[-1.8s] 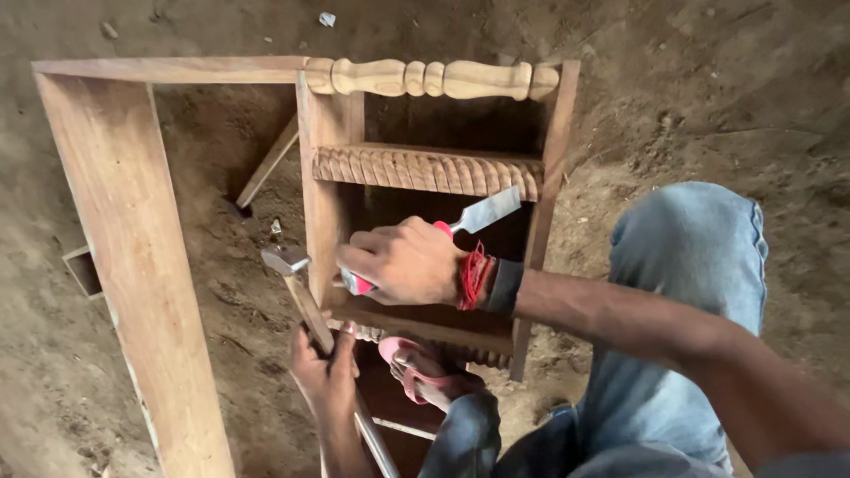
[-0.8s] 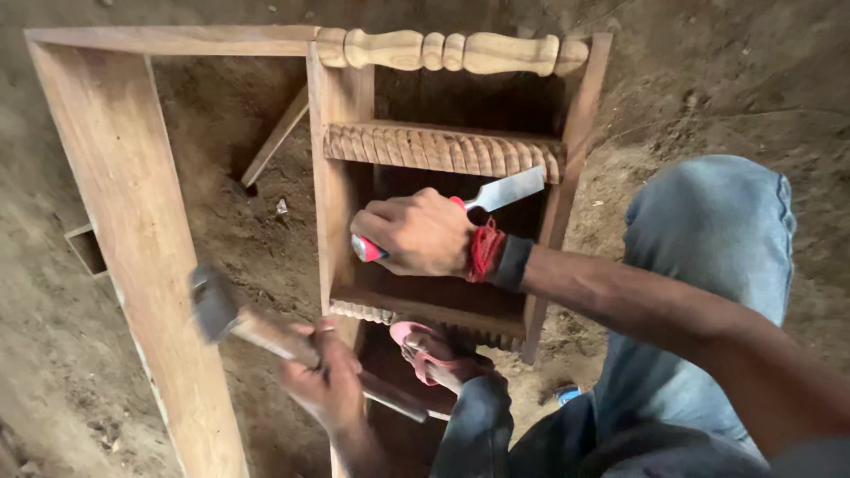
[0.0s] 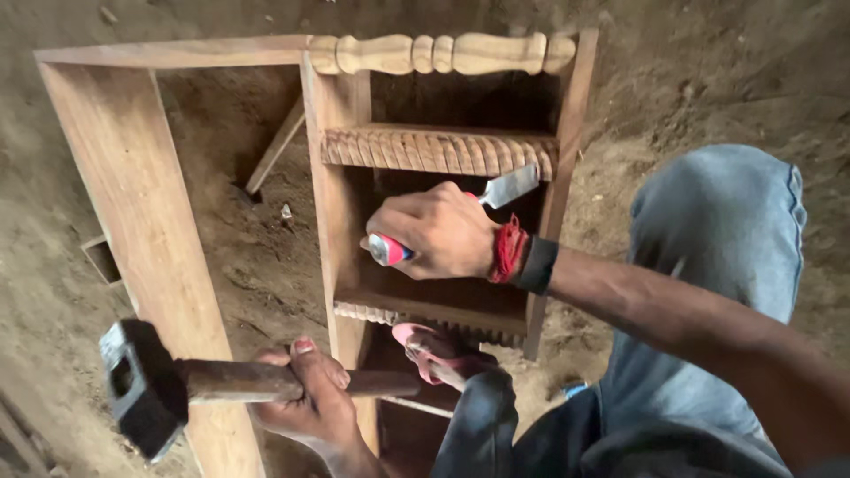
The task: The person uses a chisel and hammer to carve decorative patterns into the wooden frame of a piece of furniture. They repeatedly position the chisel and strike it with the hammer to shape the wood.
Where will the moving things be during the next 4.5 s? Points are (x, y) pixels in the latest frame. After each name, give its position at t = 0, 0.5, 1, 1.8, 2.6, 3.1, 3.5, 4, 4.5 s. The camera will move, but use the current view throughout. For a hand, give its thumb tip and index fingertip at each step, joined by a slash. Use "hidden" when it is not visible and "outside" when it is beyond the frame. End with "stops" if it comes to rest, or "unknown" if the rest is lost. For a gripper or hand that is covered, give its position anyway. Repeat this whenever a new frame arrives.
wooden-handled steel hammer: (232, 381) (370, 301) (337, 337) (370, 303) (377, 307) (282, 294) (321, 241) (378, 220) (318, 233)
chisel with red and blue handle: (458, 212) (465, 209) (467, 208) (469, 114) (438, 147) (427, 174) (432, 170) (458, 163) (469, 154)
left hand: (321, 336)/(315, 338) (363, 335)/(343, 331) (383, 329)/(359, 316) (399, 301)/(385, 307) (405, 303)/(390, 305) (345, 280)/(336, 287) (360, 253)/(349, 260) (383, 268)/(351, 246) (363, 252)/(334, 242)
right hand: (390, 258)/(379, 229) (399, 260)/(387, 228) (407, 248)/(402, 227) (417, 138)/(424, 98) (379, 175)/(376, 144) (377, 207)/(374, 171) (382, 209)/(383, 172) (413, 199)/(422, 161) (427, 190)/(428, 158)

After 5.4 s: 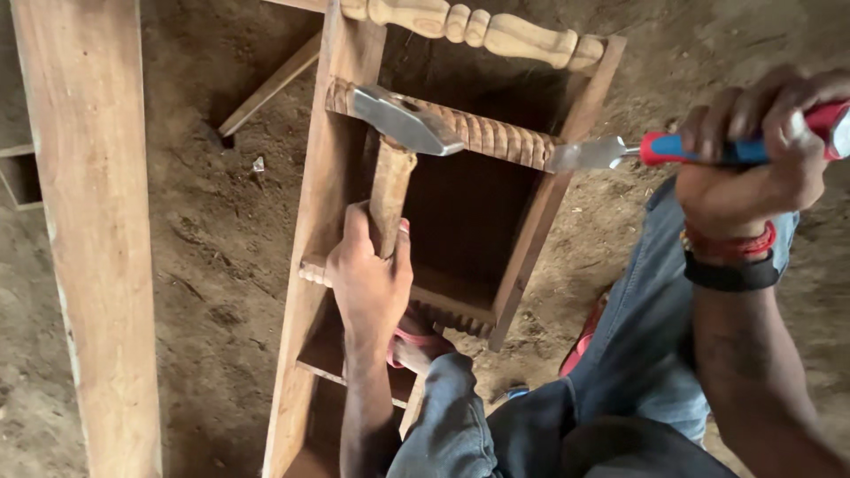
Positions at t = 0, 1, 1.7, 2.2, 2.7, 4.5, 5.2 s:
wooden-handled steel hammer: (389, 197) (452, 187) (592, 184) (632, 180) (604, 134) (592, 111) (386, 183)
chisel with red and blue handle: (684, 149) (656, 173) (685, 141) (707, 116) hidden (719, 109) (572, 156)
left hand: (402, 221)/(380, 215) (449, 212)/(427, 204) (715, 161)/(811, 115) (618, 142)/(634, 128) (505, 139)/(541, 105) (743, 73)/outside (397, 207)/(368, 199)
right hand: (789, 122)/(754, 133) (707, 177)/(720, 183) (710, 153)/(680, 124) (807, 131)/(763, 67) (803, 87)/(733, 4) (740, 61)/(747, 3) unknown

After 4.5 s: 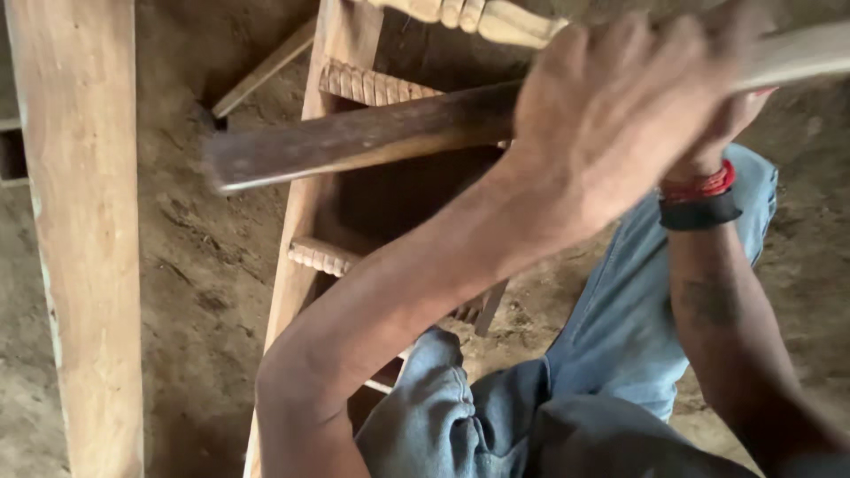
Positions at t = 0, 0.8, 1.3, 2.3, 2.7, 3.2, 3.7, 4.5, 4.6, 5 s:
wooden-handled steel hammer: (584, 100) (382, 165) (333, 237) (334, 258) (282, 259) (333, 242) (276, 246) (235, 247) (340, 234) (337, 228)
chisel with red and blue handle: (704, 104) (564, 143) (473, 169) (457, 166) (450, 159) (448, 168) (458, 166) (466, 164) (475, 161) (477, 165)
left hand: (726, 66)/outside (392, 188)/(364, 179) (368, 246)/(347, 241) (363, 258)/(347, 254) (322, 252)/(307, 254) (350, 242)/(341, 247) (338, 240)/(327, 252) (319, 237)/(313, 246) (336, 240)/(322, 244) (351, 236)/(330, 231)

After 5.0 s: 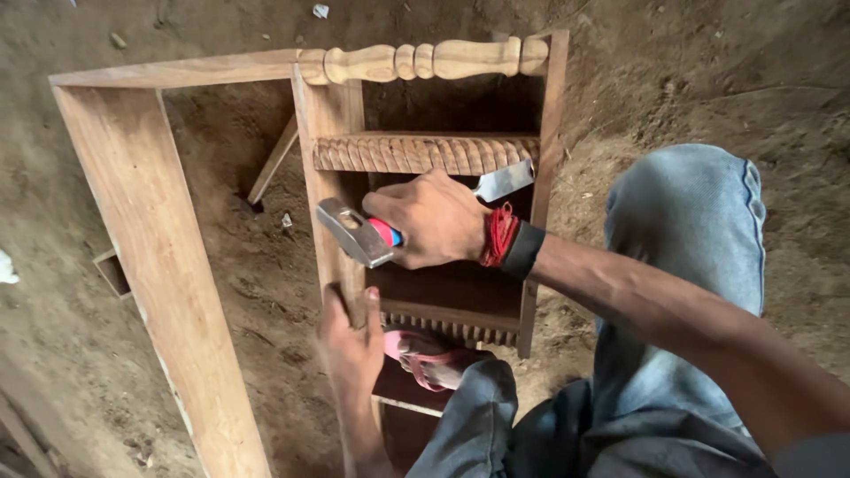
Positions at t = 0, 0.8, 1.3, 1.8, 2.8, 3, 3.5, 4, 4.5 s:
wooden-handled steel hammer: (353, 288) (352, 287) (347, 302) (353, 300) (302, 242) (355, 219) (304, 223) (359, 220) (380, 226)
chisel with red and blue handle: (456, 204) (459, 186) (452, 120) (456, 116) (419, 163) (422, 158) (448, 145) (516, 88) (499, 130)
left hand: (367, 293)/(349, 292) (375, 288)/(352, 288) (378, 287)/(365, 294) (384, 287)/(369, 289) (356, 235)/(343, 239) (366, 240)/(354, 236) (358, 240)/(349, 248) (389, 245)/(371, 248) (405, 246)/(380, 242)
right hand: (388, 245)/(384, 218) (408, 214)/(410, 190) (393, 127)/(407, 99) (402, 122)/(420, 95) (370, 186)/(375, 155) (375, 182)/(382, 150) (406, 170)/(416, 137) (467, 103)/(478, 87) (464, 137)/(468, 114)

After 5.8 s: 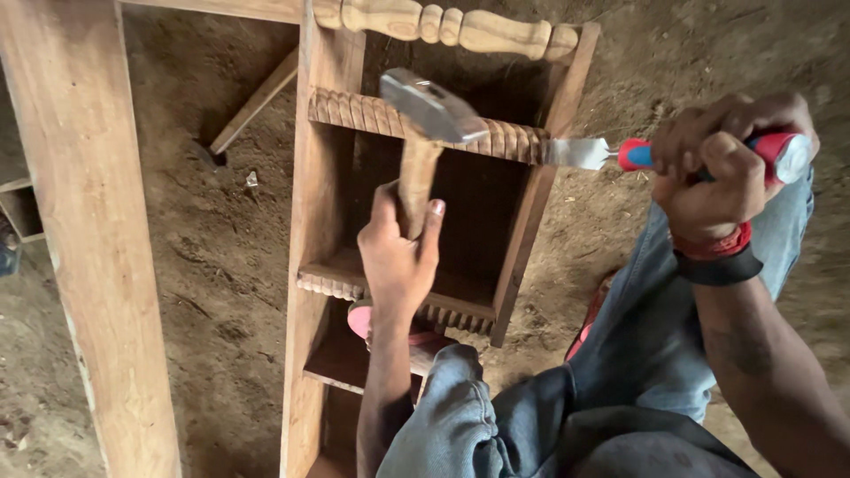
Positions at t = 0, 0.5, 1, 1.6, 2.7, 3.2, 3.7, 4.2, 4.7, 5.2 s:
wooden-handled steel hammer: (416, 183) (580, 157) (613, 180) (631, 141) (580, 101) (603, 81) (625, 61) (476, 45) (339, 312) (363, 315)
chisel with red and blue handle: (664, 155) (687, 162) (722, 140) (704, 101) (670, 82) (737, 76) (730, 78) (641, 57) outside (621, 68)
left hand: (438, 203)/(416, 190) (542, 173)/(559, 153) (750, 127)/(808, 65) (579, 149)/(621, 93) (521, 123)/(562, 42) unknown
right hand: (723, 139)/(738, 131) (734, 143)/(734, 144) (781, 142)/(776, 117) (784, 121)/(754, 59) (762, 1)/(718, 21) (772, 0)/outside outside outside outside (520, 152)/(518, 109)

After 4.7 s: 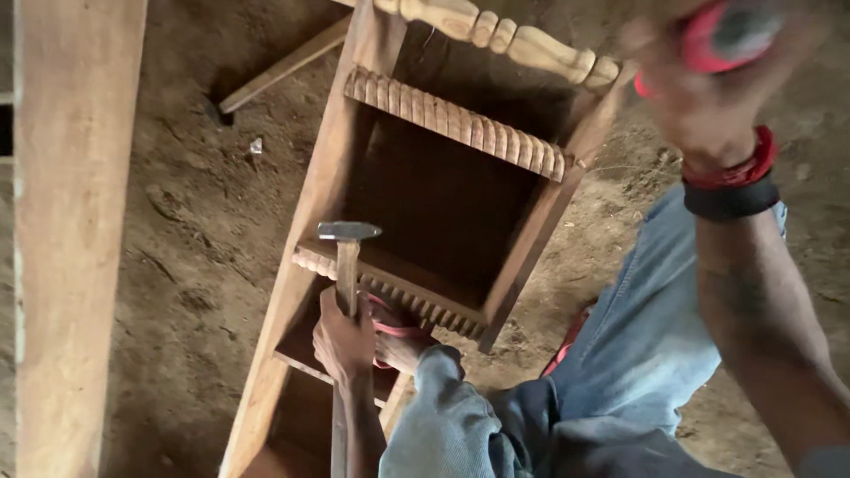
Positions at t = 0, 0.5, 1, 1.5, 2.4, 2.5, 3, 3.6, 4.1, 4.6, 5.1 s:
wooden-handled steel hammer: (347, 292) (367, 299) (370, 300) (371, 298) (359, 296) (350, 300) (294, 394) (357, 426) (429, 452) (493, 441) (496, 425)
chisel with red and blue handle: (684, 56) (638, 121) (634, 117) (642, 122) (648, 117) (630, 117) (569, 95) (397, 105) (405, 201) (413, 216) hidden
left hand: (366, 293)/(342, 289) (384, 303)/(363, 299) (386, 301)/(365, 299) (386, 301)/(368, 300) (377, 299)/(359, 298) (367, 302)/(348, 299) (303, 378)/(293, 389) (363, 408)/(356, 423) (440, 444)/(429, 457) (510, 437)/(490, 440) (529, 444)/(506, 444)
right hand: (624, 50)/(632, 20) (541, 175)/(545, 138) (539, 158)/(536, 132) (535, 170)/(529, 130) (549, 161)/(549, 141) (553, 158)/(549, 136) (543, 149)/(525, 132) (422, 178)/(382, 173) (449, 249)/(431, 248) (429, 317)/(407, 278) (408, 316)/(398, 299)

